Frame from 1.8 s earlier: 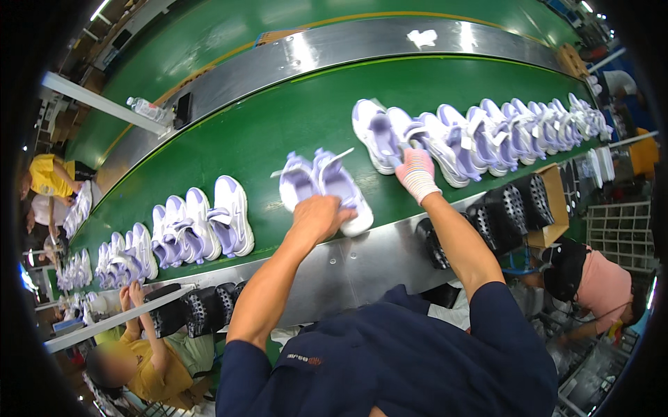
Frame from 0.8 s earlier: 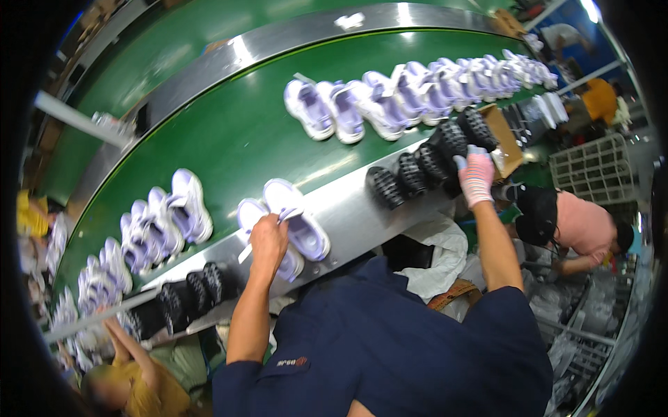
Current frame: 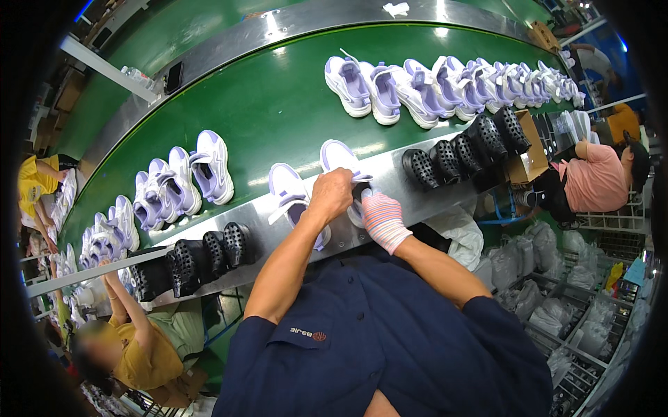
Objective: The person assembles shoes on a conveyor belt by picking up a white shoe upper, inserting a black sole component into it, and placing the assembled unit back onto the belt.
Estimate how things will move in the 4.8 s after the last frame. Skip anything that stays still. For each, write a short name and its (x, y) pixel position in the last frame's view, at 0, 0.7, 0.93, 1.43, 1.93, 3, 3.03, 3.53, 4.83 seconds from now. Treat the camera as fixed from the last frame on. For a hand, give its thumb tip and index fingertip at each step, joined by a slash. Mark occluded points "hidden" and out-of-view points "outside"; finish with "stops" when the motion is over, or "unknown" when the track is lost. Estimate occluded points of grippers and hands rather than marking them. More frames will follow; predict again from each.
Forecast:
white and lavender sneaker: (294, 202) (294, 202) (294, 202) (322, 188) (333, 183) (333, 183) (333, 183) (332, 177) (336, 182)
white and lavender sneaker: (347, 181) (353, 178) (349, 177) (354, 178) (331, 183) (364, 175) stops
black perforated shoe insert: hidden hidden hidden (177, 277) (178, 274) (324, 243) (332, 239) (363, 221) (342, 191)
left hand: (351, 184)/(345, 183) (366, 201)/(336, 178) (357, 195)/(335, 187) (330, 213)/(321, 203) (202, 277)/(181, 284) (312, 209)/(312, 202) (313, 209)/(314, 203) (329, 200)/(320, 191) (333, 199)/(313, 172)
right hand: (362, 204)/(367, 199) (370, 199)/(383, 188) (371, 187)/(373, 179) (367, 191)/(374, 181) (342, 216)/(344, 215) (330, 248)/(340, 235) (335, 251)/(350, 236) (371, 233)/(394, 226) (354, 200)/(363, 186)

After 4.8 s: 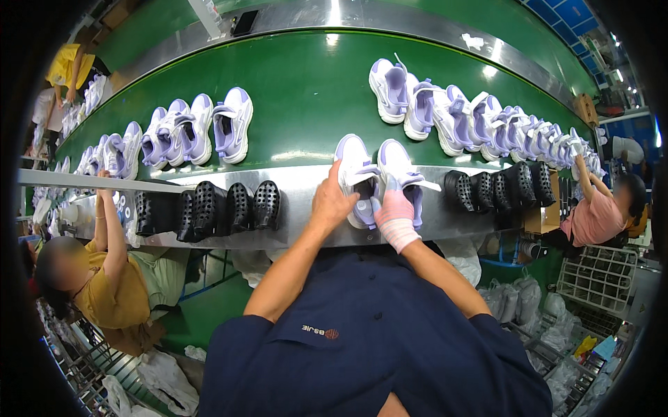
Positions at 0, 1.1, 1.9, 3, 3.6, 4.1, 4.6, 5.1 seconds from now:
white and lavender sneaker: (356, 179) (357, 178) (352, 182) (360, 224) (368, 237) (357, 220) (350, 184) (345, 185)
white and lavender sneaker: (400, 179) (400, 179) (400, 179) (400, 179) (400, 179) (400, 179) (400, 179) (443, 182)
black perforated shoe insert: (363, 189) (357, 204) hidden hidden hidden hidden hidden hidden
left hand: (352, 193)/(341, 161) (348, 197)/(340, 169) (357, 210)/(356, 192) (323, 230)/(345, 198) (334, 231)/(359, 204) (330, 243)/(323, 221) (354, 206)/(348, 201) (405, 221)/(401, 215)
right hand: (371, 201)/(384, 190) (367, 188)/(355, 184) (366, 180)/(363, 175) (375, 242)/(375, 235) (365, 241)/(374, 233) (376, 203)/(381, 196) (363, 209)/(373, 210) (432, 206)/(437, 205)

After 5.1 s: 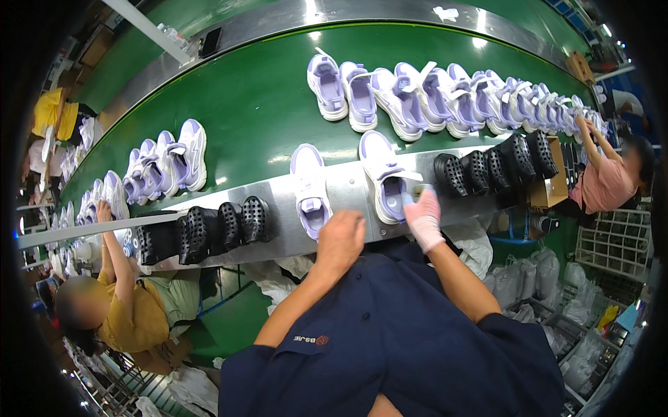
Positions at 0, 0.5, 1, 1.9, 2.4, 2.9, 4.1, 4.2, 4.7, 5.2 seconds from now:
white and lavender sneaker: (310, 191) (310, 191) (310, 191) (310, 191) (310, 191) (310, 191) (310, 191) (310, 191) (310, 191) (327, 189)
white and lavender sneaker: (384, 176) (380, 181) (385, 176) (370, 179) (379, 187) (377, 187) (392, 184) (393, 183) (394, 183) (369, 185)
left hand: (360, 222)/(356, 216) (360, 185)/(353, 184) (362, 201)/(358, 197) (369, 214)/(357, 214) (362, 206)/(359, 210) (359, 206)/(359, 211) (380, 208)/(377, 202) (382, 208)/(387, 199) (386, 217)/(392, 204) (374, 232)/(369, 220)
right hand: (400, 199)/(407, 197) (379, 190)/(375, 165) (380, 206)/(393, 193) (361, 215)/(366, 216) (386, 184)/(382, 195) (378, 188)/(381, 194) (392, 212)/(407, 202) (392, 211)/(407, 202) (398, 212)/(406, 203) (387, 192)/(392, 178)

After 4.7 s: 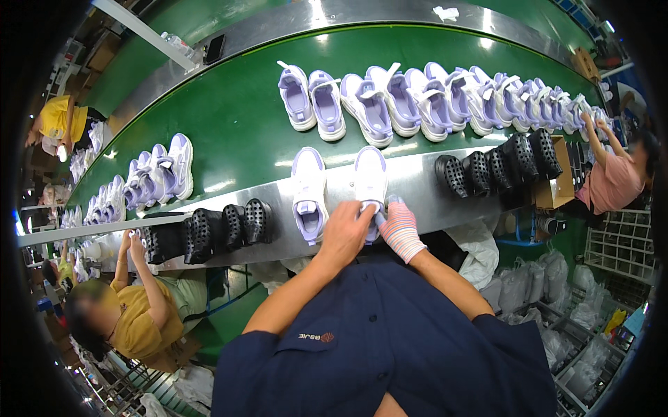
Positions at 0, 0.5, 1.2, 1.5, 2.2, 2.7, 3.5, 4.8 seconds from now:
white and lavender sneaker: (309, 194) (305, 196) (211, 145) (209, 151) stops
white and lavender sneaker: (369, 190) (342, 193) (241, 139) (236, 143) stops
white and lavender sneaker: (296, 97) (296, 97) (296, 97) (291, 90) (316, 146) (334, 166) (350, 170) (350, 170)
white and lavender sneaker: (327, 105) (327, 105) (327, 105) (322, 101) (356, 144) (375, 173) (386, 175) (398, 174)
white and lavender sneaker: (366, 109) (366, 109) (364, 108) (370, 83) (363, 73) stops
white and lavender sneaker: (395, 101) (395, 101) (392, 97) (395, 82) stops
black perforated shoe insert: hidden hidden hidden hidden hidden (506, 169) (504, 170) (400, 179)
left hand: (360, 226)/(365, 213) (350, 240)/(346, 227) (236, 176)/(232, 162) (325, 143)/(319, 118) (368, 169)/(349, 162) (371, 200)/(362, 189) (360, 163)/(363, 167) (402, 157)/(389, 164)
right hand: (379, 218)/(388, 209) (364, 199)/(371, 184) (390, 138)/(390, 132) (397, 112)/(400, 109) (363, 181)/(363, 136) (388, 213)/(389, 201) (501, 186)/(518, 182) (406, 195)/(409, 193)

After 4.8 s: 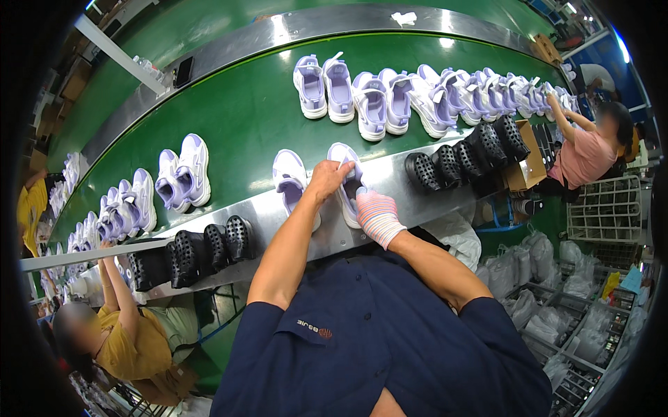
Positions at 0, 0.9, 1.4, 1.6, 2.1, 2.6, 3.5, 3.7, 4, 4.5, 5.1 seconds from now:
white and lavender sneaker: (293, 186) (293, 186) (319, 179) (334, 181) (334, 181) (334, 181) (326, 184) (342, 193) (337, 194) (327, 200) (327, 198)
white and lavender sneaker: (350, 183) (352, 176) (356, 181) (369, 180) (356, 176) (378, 175) (378, 175) (378, 175) (378, 175) (378, 175) (384, 177)
black perforated shoe insert: hidden hidden (178, 266) (178, 266) (175, 267) (318, 235) (342, 185) (356, 196) (346, 194) (337, 206) hidden
left hand: (352, 166)/(341, 175) (355, 190)/(332, 174) (343, 214)/(330, 197) (327, 229)/(314, 219) (204, 266)/(185, 268) (310, 219)/(292, 199) (336, 178)/(333, 176) (348, 188)/(348, 184) (346, 186)/(345, 186) (345, 225)/(315, 192) (349, 237)/(340, 216)
right hand: (360, 203)/(364, 200) (365, 187)/(373, 180) (368, 189)/(374, 185) (388, 187)/(397, 179) (348, 209)/(347, 203) (326, 235)/(319, 235) (363, 199)/(365, 199) (365, 201)/(372, 200) (355, 208)/(358, 203) (351, 217)/(358, 206) (407, 187)/(417, 184)

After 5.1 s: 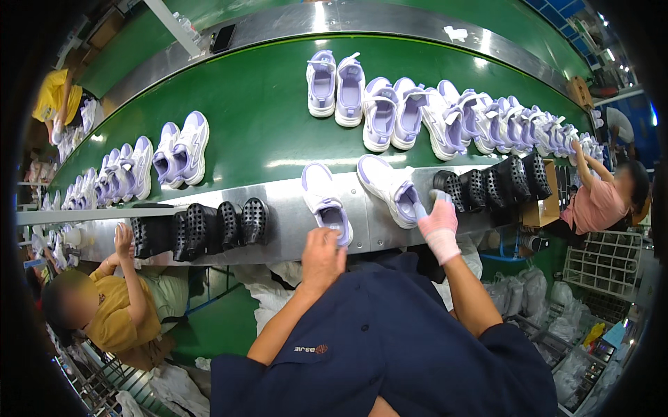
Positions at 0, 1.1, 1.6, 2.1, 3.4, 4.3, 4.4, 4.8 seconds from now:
white and lavender sneaker: (326, 202) (215, 134) (213, 141) stops
white and lavender sneaker: (389, 191) (246, 131) (236, 138) stops
white and lavender sneaker: (322, 84) (322, 84) (314, 85) (306, 198) (314, 192) (340, 204) stops
white and lavender sneaker: (349, 92) (349, 92) (347, 92) (346, 185) (356, 186) (380, 201) (386, 205) (400, 196)
white and lavender sneaker: (379, 115) (384, 113) (406, 97) (390, 99) stops
white and lavender sneaker: (407, 114) (412, 111) (432, 101) (419, 106) stops
white and lavender sneaker: (439, 124) (439, 124) (439, 124) (439, 124) (447, 107) (450, 120) stops
left hand: (341, 245)/(336, 223) (252, 158)/(249, 140) (343, 128)/(331, 119) (355, 235)/(343, 229) (352, 240)/(345, 234) (380, 172)/(370, 181) (386, 172)/(376, 182) (392, 182)/(386, 182)
right hand: (411, 205)/(422, 204) (392, 146)/(401, 144) (414, 132)/(420, 131) (440, 159)/(442, 158) (442, 127)/(445, 125) (393, 204)/(396, 195) (399, 206)/(400, 196) (463, 205)/(475, 200)

